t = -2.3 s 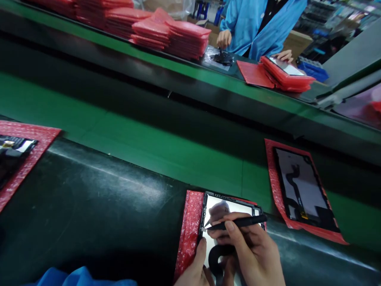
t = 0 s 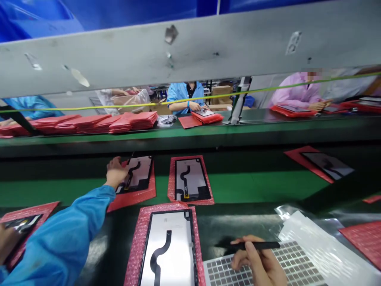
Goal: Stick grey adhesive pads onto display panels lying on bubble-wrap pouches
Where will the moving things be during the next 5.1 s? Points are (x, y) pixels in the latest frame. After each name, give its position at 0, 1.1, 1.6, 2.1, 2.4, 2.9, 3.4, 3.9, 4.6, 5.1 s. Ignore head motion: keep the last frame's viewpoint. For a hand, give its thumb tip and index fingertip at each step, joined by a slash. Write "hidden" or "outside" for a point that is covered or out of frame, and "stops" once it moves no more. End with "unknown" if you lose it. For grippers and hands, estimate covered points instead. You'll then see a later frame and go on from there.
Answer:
black tweezers: hidden hidden outside (231, 285) (231, 285) (231, 281) (213, 222) (203, 219) stops
display panel on red bubble-wrap pouch: (136, 175) (117, 192) (117, 192) (117, 192) (117, 192) (117, 192) (117, 192) (117, 192) hidden hidden
display panel on red bubble-wrap pouch: (190, 180) (160, 265) (164, 265) stops
small grey adhesive pad: hidden hidden hidden hidden hidden outside (196, 240) (189, 238) stops
left hand: (136, 162)/(132, 161) (143, 272)/(131, 240) outside outside outside outside outside (193, 272)/(193, 253) (191, 263)/(192, 244) (192, 267)/(191, 245)

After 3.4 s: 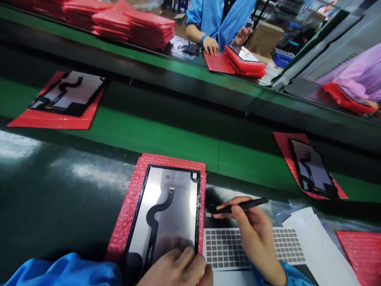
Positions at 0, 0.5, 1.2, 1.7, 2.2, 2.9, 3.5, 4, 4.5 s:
black tweezers: (240, 207) (222, 195) (221, 196) (222, 196) (288, 236) outside outside outside (194, 197)
small grey adhesive pad: (208, 214) (197, 206) (196, 208) (196, 207) (194, 208) (193, 209) (193, 209) (193, 209) hidden
small grey adhesive pad: hidden hidden hidden hidden hidden outside outside outside (161, 209)
left hand: (201, 267)/(201, 261) (199, 244)/(199, 221) (201, 238)/(200, 214) (200, 240)/(198, 213) (198, 240)/(197, 208) outside outside outside (183, 261)/(178, 226)
right hand: (233, 205)/(228, 205) (216, 194)/(213, 195) (214, 196)/(212, 195) (215, 195)/(213, 194) (277, 231)/(270, 224) outside outside outside (184, 197)/(183, 196)

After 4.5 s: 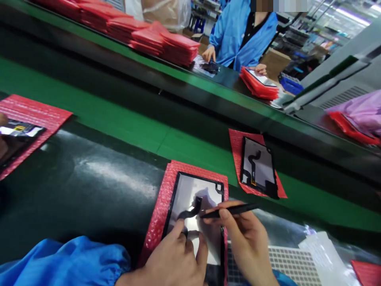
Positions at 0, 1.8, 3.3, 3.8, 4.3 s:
black tweezers: (231, 211) (200, 189) hidden (260, 226) (268, 238)
display panel on red bubble-wrap pouch: (193, 226) (198, 216) (151, 121) (139, 119) (139, 119)
display panel on red bubble-wrap pouch: (258, 167) (258, 167) (258, 167) (197, 142) (207, 141)
small grey adhesive pad: (199, 218) (176, 196) hidden hidden hidden
left hand: (208, 272)/(202, 236) (192, 244)/(195, 236) (151, 94)/(147, 90) (189, 136)/(184, 135) (209, 130)/(203, 127)
right hand: (221, 210)/(219, 208) (191, 187)/(190, 190) unknown

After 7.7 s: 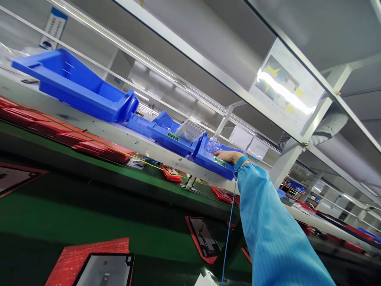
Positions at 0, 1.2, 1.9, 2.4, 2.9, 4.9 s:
display panel on red bubble-wrap pouch: (204, 237) (204, 237) (204, 237) (204, 237) (175, 227) outside
right hand: (208, 159)/(207, 156) outside outside outside outside outside

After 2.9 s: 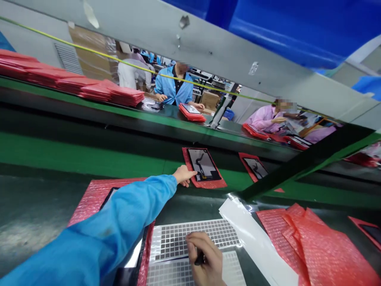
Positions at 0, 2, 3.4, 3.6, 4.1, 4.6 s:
black tweezers: (199, 257) (182, 235) (178, 225) (170, 202) (163, 200) (163, 201)
display panel on red bubble-wrap pouch: (203, 164) (114, 242) stops
small grey adhesive pad: hidden hidden (160, 246) (153, 219) (145, 218) (146, 219)
right hand: (192, 242)/(186, 243) (172, 232)/(169, 232) (174, 222)/(168, 230) (167, 200)/(162, 206) (161, 198)/(156, 203) (160, 199)/(155, 205)

